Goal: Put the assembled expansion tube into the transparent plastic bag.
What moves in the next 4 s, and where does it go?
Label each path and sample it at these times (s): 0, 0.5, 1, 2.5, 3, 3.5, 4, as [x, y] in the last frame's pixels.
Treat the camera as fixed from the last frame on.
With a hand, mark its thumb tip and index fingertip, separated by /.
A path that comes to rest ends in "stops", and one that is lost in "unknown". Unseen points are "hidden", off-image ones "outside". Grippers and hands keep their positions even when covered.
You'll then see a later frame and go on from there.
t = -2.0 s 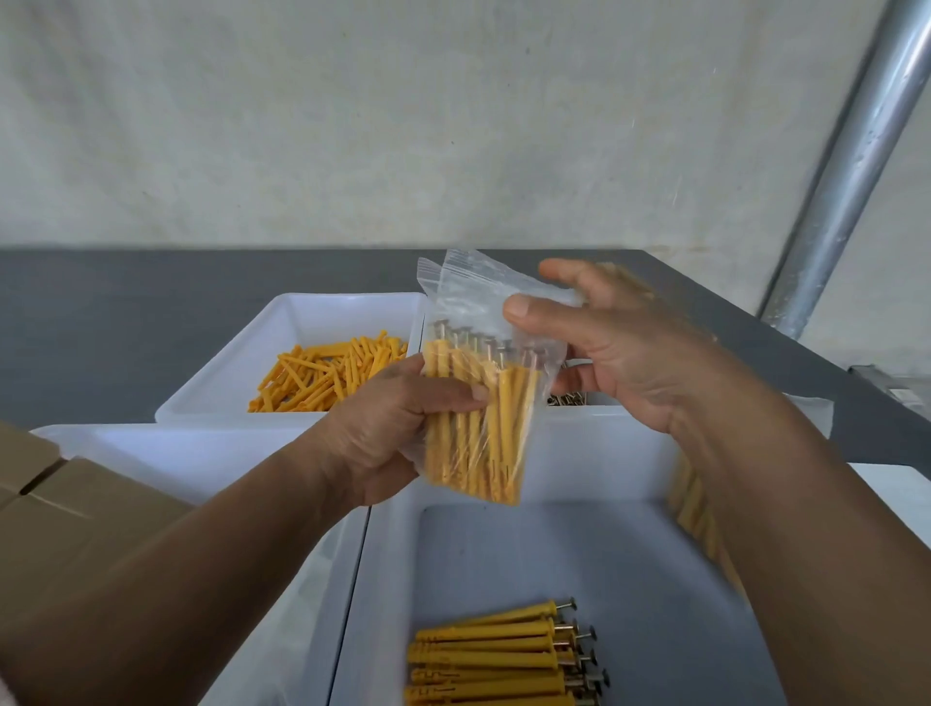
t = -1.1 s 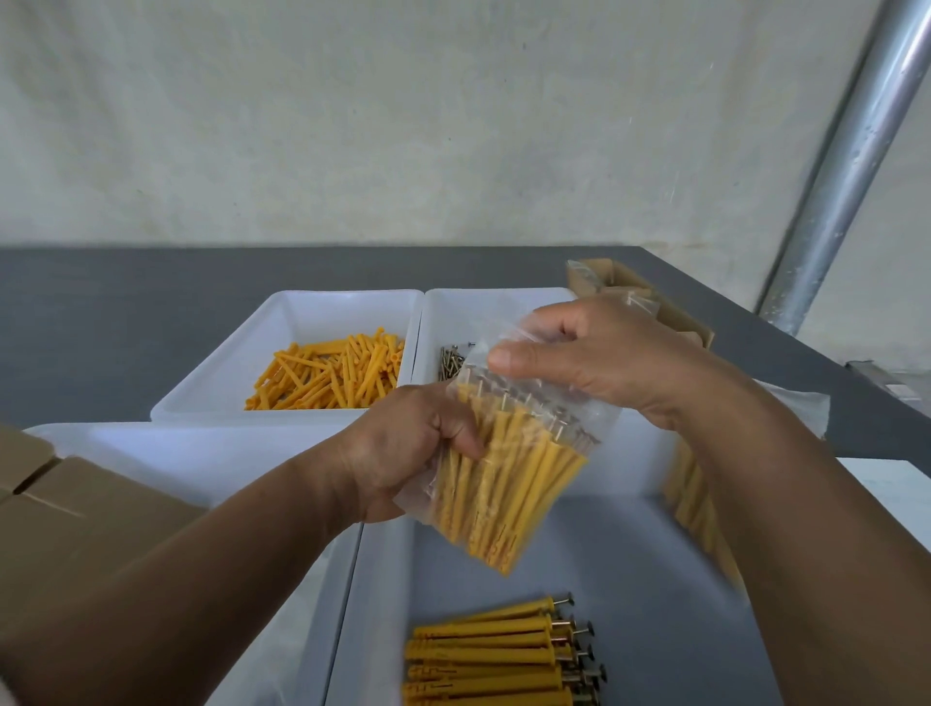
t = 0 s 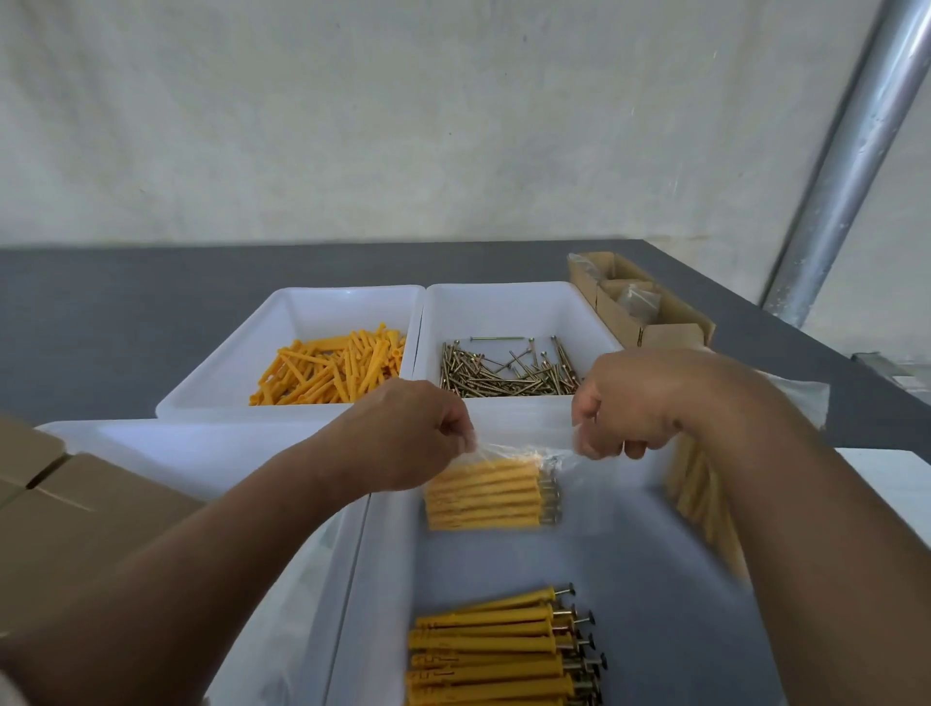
clear bag of yellow expansion tubes: [509, 489] [524, 439] [688, 458] [679, 406] stops
small brown cardboard box: [70, 527] [70, 527] [70, 527] [70, 527] [70, 527] [70, 527] outside
left hand: [461, 428]/[479, 442] [444, 427]/[470, 435] [499, 466]/[514, 474] [484, 411]/[493, 417] [243, 368]/[207, 326] [88, 419]/[17, 418] [57, 433]/[40, 408]
right hand: [580, 446]/[579, 451] [567, 344]/[548, 359] [667, 346]/[644, 361] [551, 326]/[547, 302] [490, 431]/[475, 392] stops

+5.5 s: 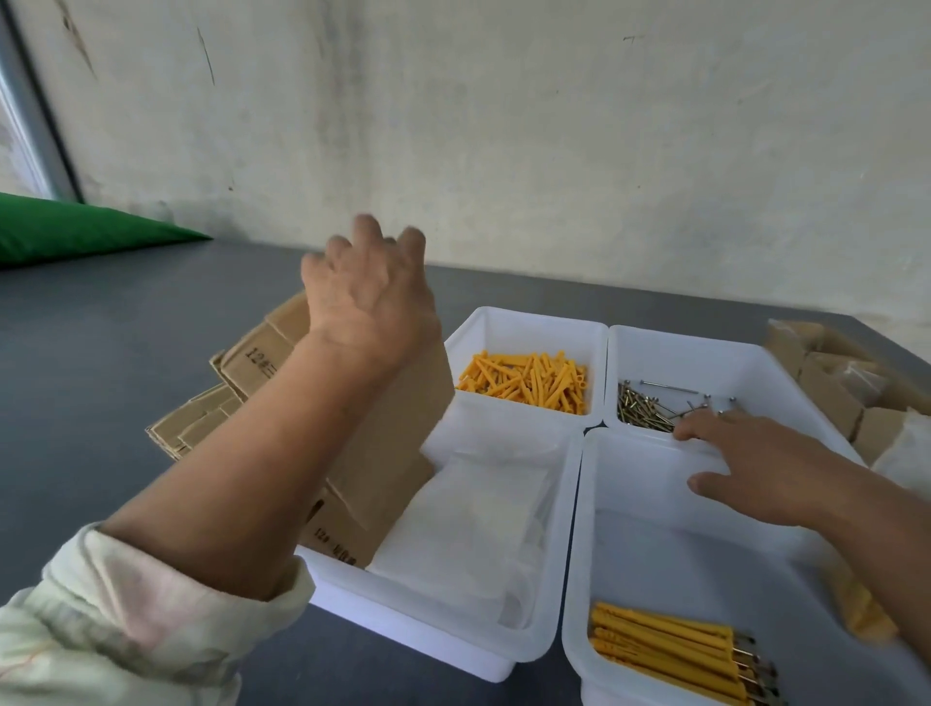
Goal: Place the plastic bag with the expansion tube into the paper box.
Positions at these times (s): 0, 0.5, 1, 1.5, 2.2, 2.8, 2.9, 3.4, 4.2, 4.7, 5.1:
small brown cardboard box: [356, 400] [585, 340] [689, 371] [690, 377] [700, 387] [696, 414] [699, 417] [728, 396] [729, 370] [738, 401] [723, 394]
left hand: [416, 291]/[407, 248] [565, 260]/[523, 199] [633, 293]/[609, 256] [641, 276]/[629, 276] [662, 293]/[647, 324] [665, 305]/[662, 331] [672, 307]/[657, 338] [757, 449]/[722, 294] [685, 311]/[707, 340] [686, 348]/[708, 378] [658, 343]/[688, 373]
right hand: [680, 473]/[665, 429] [737, 328]/[698, 325] [756, 315]/[724, 306] [745, 317]/[716, 310] [796, 294]/[721, 311] [757, 325]/[721, 338] [776, 321]/[722, 340] [767, 315]/[731, 329] [899, 267]/[844, 259] [843, 300]/[855, 293] [754, 320]/[739, 305]

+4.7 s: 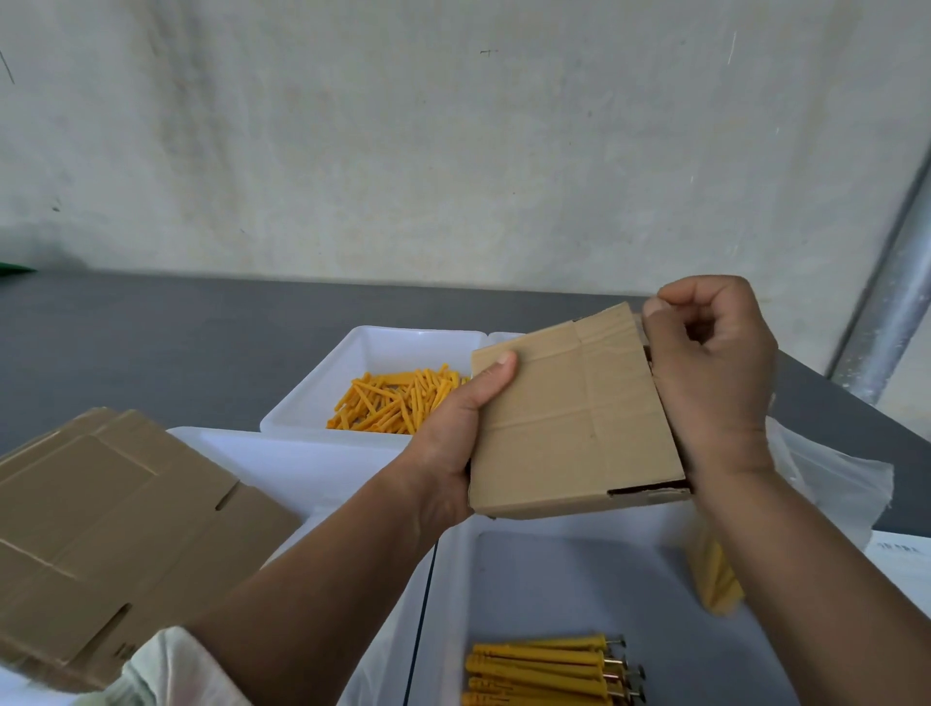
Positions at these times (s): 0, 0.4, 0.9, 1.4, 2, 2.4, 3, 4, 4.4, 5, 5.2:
clear bag of yellow expansion tubes: [720, 553] [720, 553] [720, 553] [720, 553] [720, 553] [769, 537] [664, 520] [589, 517] [565, 476] [611, 415] [632, 393]
small brown cardboard box: [570, 415] [556, 410] [549, 419] [545, 426] [561, 398] [558, 391] [542, 380] [551, 367] [568, 310] [513, 242] [483, 270]
left hand: [525, 362]/[554, 389] [503, 359]/[537, 385] [499, 351]/[549, 384] [511, 364]/[553, 391] [485, 357]/[543, 392] [481, 359]/[541, 389] [469, 356]/[550, 385] [470, 343]/[549, 368] [487, 272]/[565, 302] [461, 246]/[540, 256] [431, 264]/[501, 273]
right hand: [654, 301]/[661, 295] [583, 328]/[569, 314] [569, 321]/[558, 275] [551, 323]/[554, 292] [682, 335]/[693, 348] [698, 432]/[777, 423] [669, 442]/[670, 450] [628, 550]/[613, 525] [568, 515]/[543, 500] [561, 391]/[536, 383] [581, 382]/[569, 379]

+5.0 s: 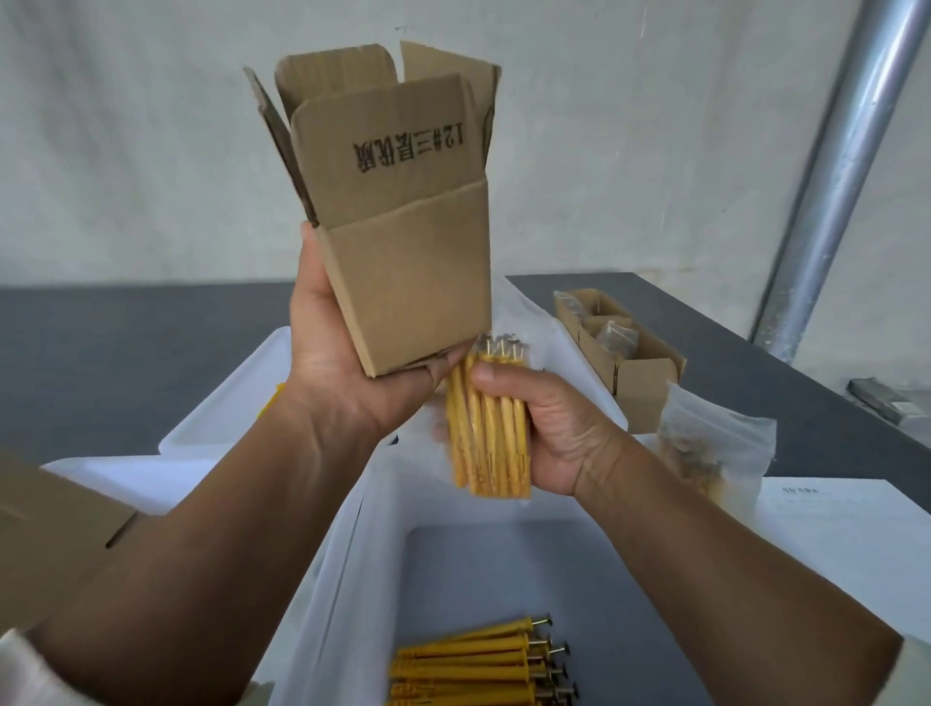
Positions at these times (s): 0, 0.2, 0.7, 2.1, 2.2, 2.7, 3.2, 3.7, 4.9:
clear bag of yellow expansion tubes: [490, 400] [515, 375] [631, 285] [553, 366] [551, 365] [538, 368] [533, 395] [512, 371] [477, 341]
clear bag of yellow expansion tubes: [706, 466] [706, 466] [706, 466] [706, 466] [706, 466] [706, 466] [706, 466] [706, 466] [667, 493]
small brown cardboard box: [396, 226] [373, 258] [468, 378] [473, 391] [473, 391] [473, 398] [477, 399] [473, 396] [474, 383]
left hand: [342, 233]/[423, 239] [315, 255]/[393, 260] [399, 337]/[449, 366] [414, 345]/[468, 372] [414, 345]/[465, 373] [424, 349]/[473, 380] [429, 350]/[474, 382] [421, 350]/[472, 382] [392, 339]/[460, 364]
right hand: [461, 378]/[437, 372] [487, 367]/[475, 365] [610, 253]/[611, 255] [483, 354]/[479, 346] [478, 349]/[477, 342] [472, 360]/[469, 355] [505, 365]/[516, 378] [474, 371]/[482, 346] [644, 417]/[641, 431]

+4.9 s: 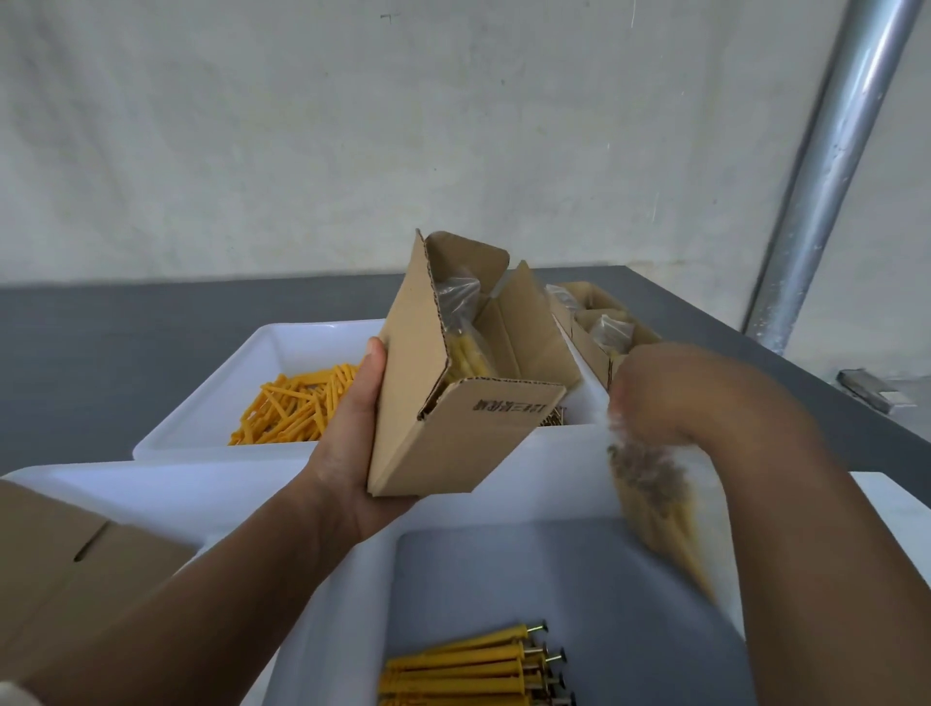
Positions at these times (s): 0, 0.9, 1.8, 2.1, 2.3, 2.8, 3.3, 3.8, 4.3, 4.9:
clear bag of yellow expansion tubes: [463, 338] [444, 334] [420, 315] [450, 328] [492, 334] hidden hidden hidden hidden hidden
clear bag of yellow expansion tubes: [665, 495] [496, 512] [534, 467] [617, 338] [681, 292] [614, 335] [557, 332] [520, 350] [499, 373] [470, 356]
small brown cardboard box: [463, 381] [451, 376] [433, 366] [452, 376] [472, 386] [476, 403] [480, 407] [479, 411] [473, 412] [459, 400]
left hand: [374, 336]/[447, 362] [377, 350]/[435, 378] [358, 337]/[435, 354] [377, 338]/[452, 360] [404, 342]/[463, 371] [414, 351]/[469, 382] [418, 355]/[475, 387] [415, 359]/[467, 393] [414, 351]/[467, 383] [409, 364]/[440, 366]
right hand: [640, 414]/[637, 429] [513, 363]/[543, 374] [532, 383]/[537, 396] [653, 276]/[654, 288] [695, 253]/[694, 211] [613, 288]/[637, 283] [603, 284]/[644, 305] [548, 286]/[569, 329] [455, 321]/[511, 325] [440, 327]/[434, 342]

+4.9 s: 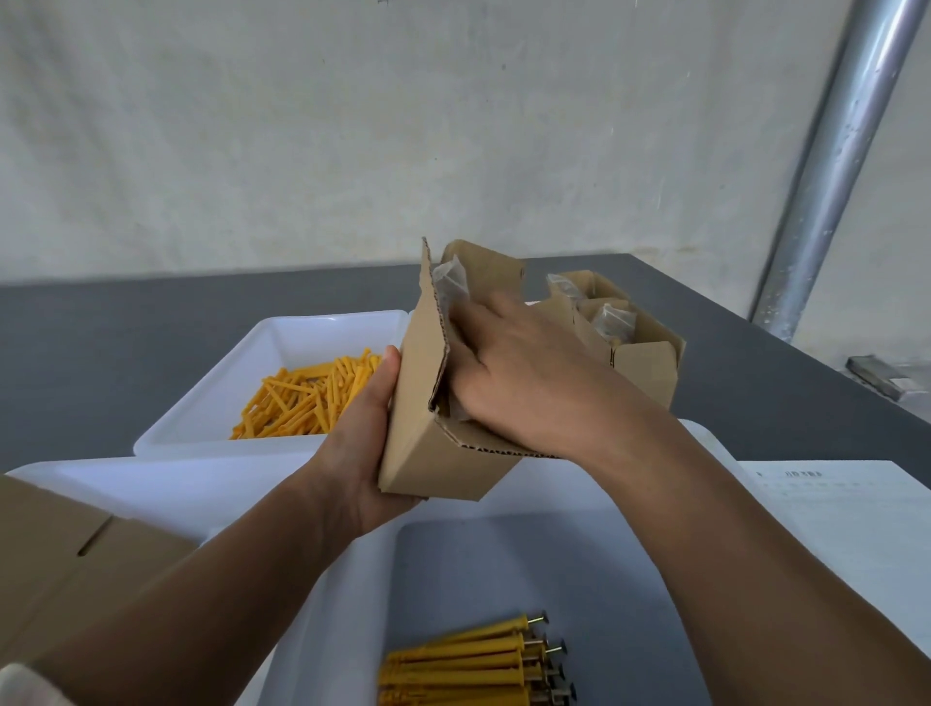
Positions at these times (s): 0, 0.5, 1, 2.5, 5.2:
clear bag of yellow expansion tubes: [458, 349] [448, 303] hidden hidden [628, 273]
small brown cardboard box: [458, 393] [457, 385] [469, 310] [724, 271] [643, 286]
left hand: [408, 357]/[439, 359] [401, 347]/[456, 374] [394, 306]/[454, 320] [661, 421]/[607, 415] [659, 438]/[609, 402]
right hand: [435, 319]/[431, 334] [442, 289]/[469, 301] [489, 232]/[504, 225] [694, 288]/[754, 278] unknown

